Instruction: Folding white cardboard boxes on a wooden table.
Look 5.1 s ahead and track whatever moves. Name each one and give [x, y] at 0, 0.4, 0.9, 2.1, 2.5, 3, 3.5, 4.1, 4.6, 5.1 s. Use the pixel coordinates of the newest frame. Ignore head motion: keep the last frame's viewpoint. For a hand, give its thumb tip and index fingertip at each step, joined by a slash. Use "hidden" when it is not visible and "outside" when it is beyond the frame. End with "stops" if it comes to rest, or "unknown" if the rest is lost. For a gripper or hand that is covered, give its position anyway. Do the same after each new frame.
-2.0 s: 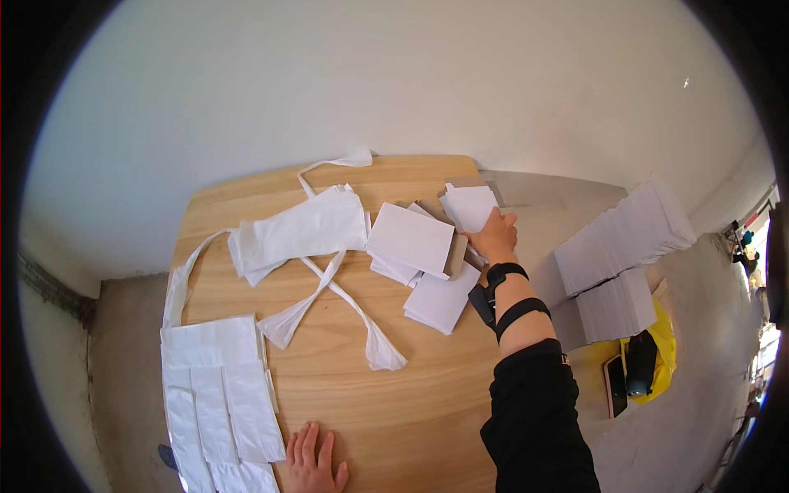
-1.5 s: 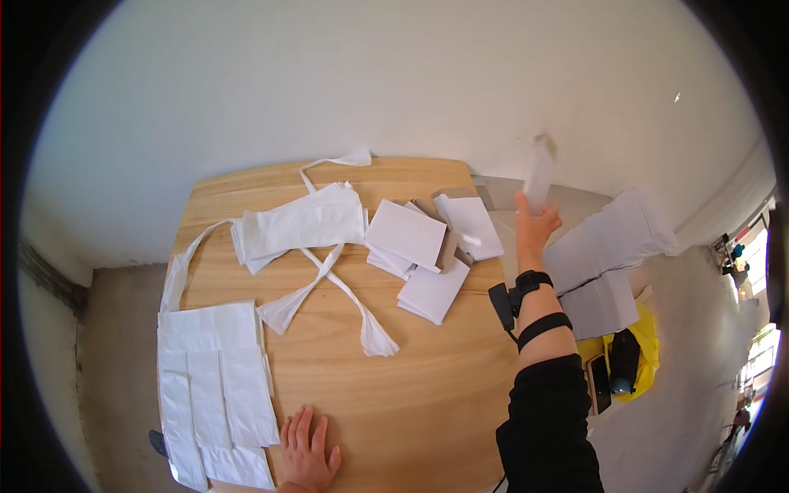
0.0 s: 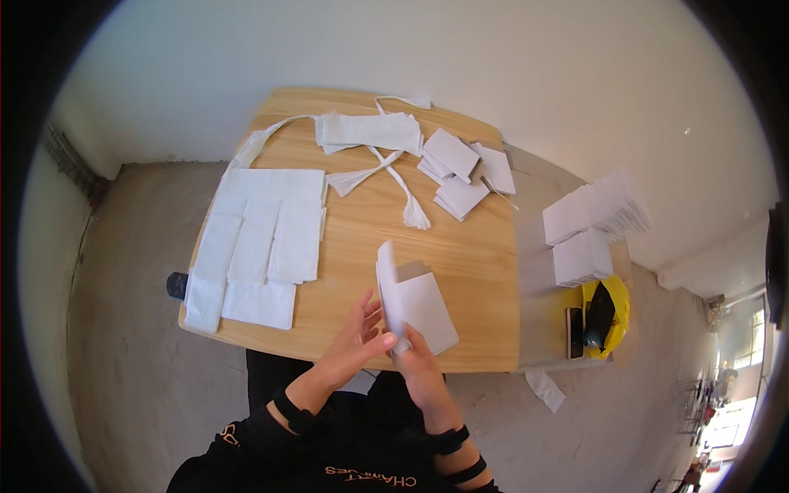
white cardboard box: [391, 293] [347, 344] [344, 364] [337, 345] [335, 341] [330, 338] [343, 329] [358, 348] [357, 334] [361, 360]
left hand: [385, 325]/[380, 298] [339, 342]/[352, 337] [345, 370]/[353, 365] [349, 370]/[338, 308] [353, 370]/[326, 310] [351, 367]/[336, 317] [353, 344]/[320, 310] [338, 340]/[343, 345] [326, 334]/[337, 312] [329, 362]/[318, 314]
right hand: [395, 346]/[395, 319] [379, 341]/[389, 312] [361, 350]/[365, 330] [361, 343]/[368, 327] [355, 350]/[366, 323] [336, 382]/[348, 327] [356, 358]/[360, 349] [388, 336]/[388, 331] [380, 338]/[394, 308] [386, 367]/[411, 308]

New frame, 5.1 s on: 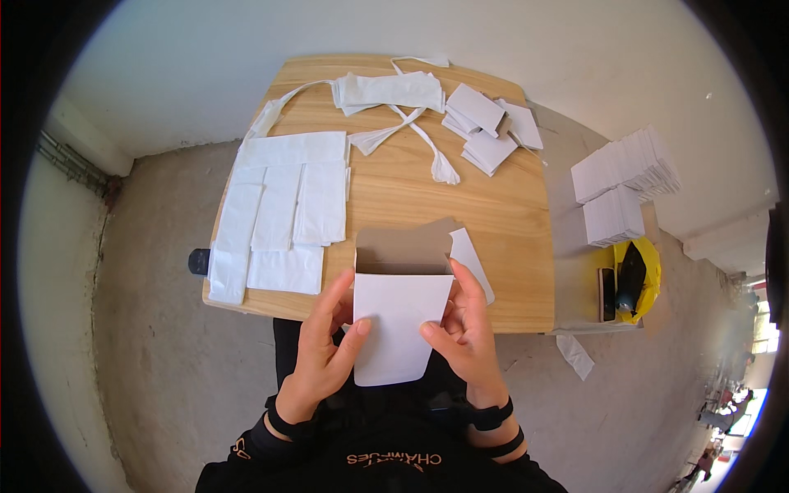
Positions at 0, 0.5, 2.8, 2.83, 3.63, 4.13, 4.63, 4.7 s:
white cardboard box: [398, 318] [389, 347] [382, 303] [379, 303] stops
left hand: [364, 322]/[350, 270] [370, 341]/[356, 302] [403, 339]/[363, 268] [402, 336]/[361, 265] [394, 334]/[371, 268] stops
right hand: [425, 325]/[450, 260] [414, 342]/[422, 297] [411, 288]/[414, 271] [407, 290]/[410, 274] [402, 299]/[404, 284] [399, 302]/[401, 276] [407, 291]/[396, 268] [405, 292]/[397, 267]

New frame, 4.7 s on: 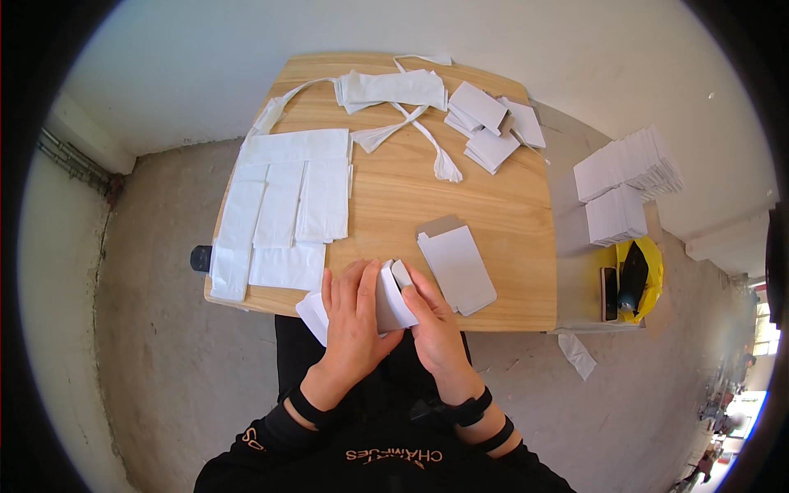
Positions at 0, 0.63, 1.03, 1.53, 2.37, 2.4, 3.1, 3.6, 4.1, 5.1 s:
white cardboard box: [376, 303] [378, 305] [375, 301] [392, 365] [396, 373] [395, 371] [542, 192] [552, 152] [517, 139] [500, 140]
left hand: [395, 328]/[378, 261] [401, 329]/[364, 260] [395, 323]/[354, 253] [372, 337]/[372, 324] [371, 348]/[380, 337] [371, 348]/[381, 337] [353, 320]/[351, 306] [355, 323]/[351, 315] [345, 306]/[345, 317] [353, 307]/[352, 313]
right hand: [408, 289]/[400, 264] [403, 299]/[393, 277] [387, 305]/[394, 273] [402, 336]/[400, 317] [408, 349]/[403, 334] [407, 348]/[401, 333] [525, 230]/[524, 230] [542, 185]/[560, 175] [506, 172]/[507, 149] [473, 240]/[493, 224]

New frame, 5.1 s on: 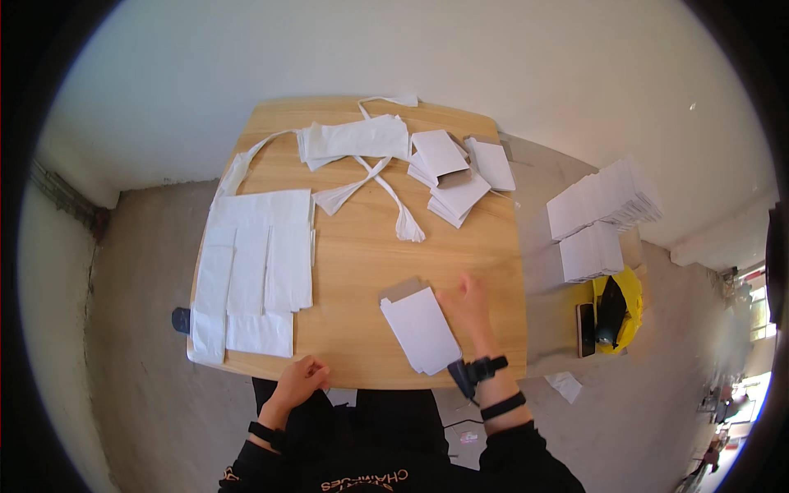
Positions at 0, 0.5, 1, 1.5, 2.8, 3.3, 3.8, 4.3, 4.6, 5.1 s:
white cardboard box: [420, 328] [417, 328] [413, 328] [412, 344] [414, 338] [414, 347] [430, 354] [431, 363] [417, 365] [397, 353]
left hand: [325, 367]/[326, 371] [413, 357]/[411, 344] [399, 345]/[402, 336] [391, 346]/[392, 321] [390, 374]/[391, 342] [386, 372]/[404, 338] [389, 378]/[425, 354] [401, 397]/[411, 345] [422, 412]/[397, 331] [405, 387]/[364, 319]
right hand: [440, 297]/[461, 277] [432, 329]/[446, 313] [428, 335]/[444, 311] [429, 340]/[422, 325] [441, 333]/[433, 317] [436, 335]/[414, 320] [443, 340]/[424, 324] [444, 357]/[432, 317] [422, 390]/[412, 329] [417, 369]/[413, 343]

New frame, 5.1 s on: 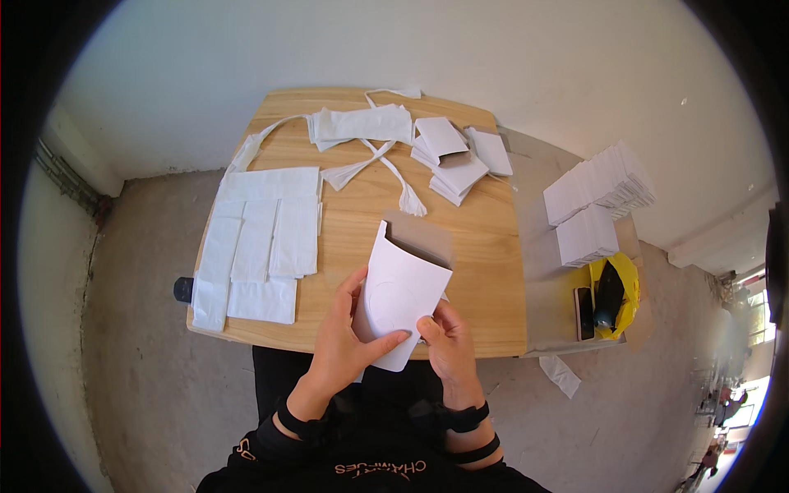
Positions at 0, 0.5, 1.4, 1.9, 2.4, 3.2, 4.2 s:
white cardboard box: [401, 293] [391, 311] [389, 312] [388, 332] [376, 379] [376, 392] [376, 392]
left hand: [407, 339]/[368, 270] [369, 300]/[362, 293] [371, 304]/[365, 285] [360, 314]/[346, 265] [347, 360]/[346, 339] [346, 374]/[346, 353] [346, 369]/[361, 361]
right hand: [419, 321]/[414, 298] [410, 323]/[408, 314] [416, 303]/[431, 280] [409, 334]/[429, 279] [398, 372]/[398, 336] [396, 369]/[395, 350] [394, 360]/[388, 351]

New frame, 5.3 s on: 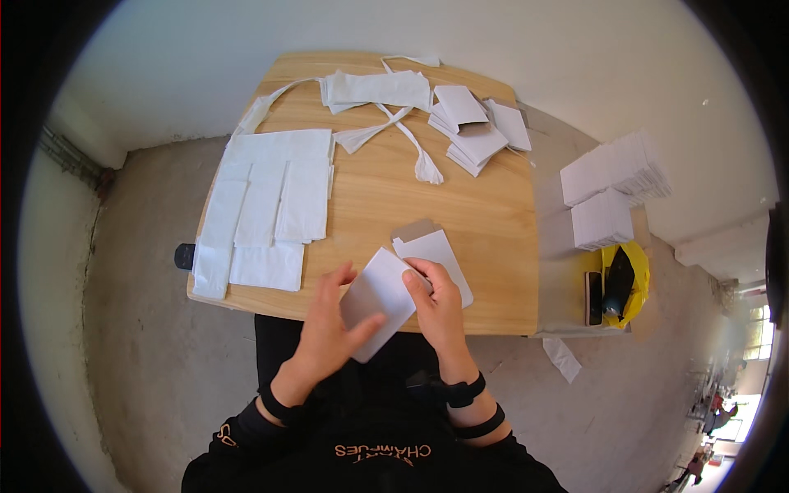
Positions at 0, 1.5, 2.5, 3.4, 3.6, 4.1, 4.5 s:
white cardboard box: [378, 302] [364, 302] [357, 300] [362, 300] [361, 300] [353, 296] [349, 290]
left hand: [376, 315]/[345, 263] [386, 328]/[369, 265] [377, 322]/[349, 261] [382, 322]/[355, 260] [380, 320]/[356, 258] [374, 312]/[334, 251] [381, 307]/[330, 246]
right hand: [408, 273]/[409, 261] [399, 283]/[386, 288] [376, 301]/[380, 274] [397, 286]/[396, 273] [393, 288]/[397, 274] [373, 307]/[372, 273] [370, 300]/[366, 268]

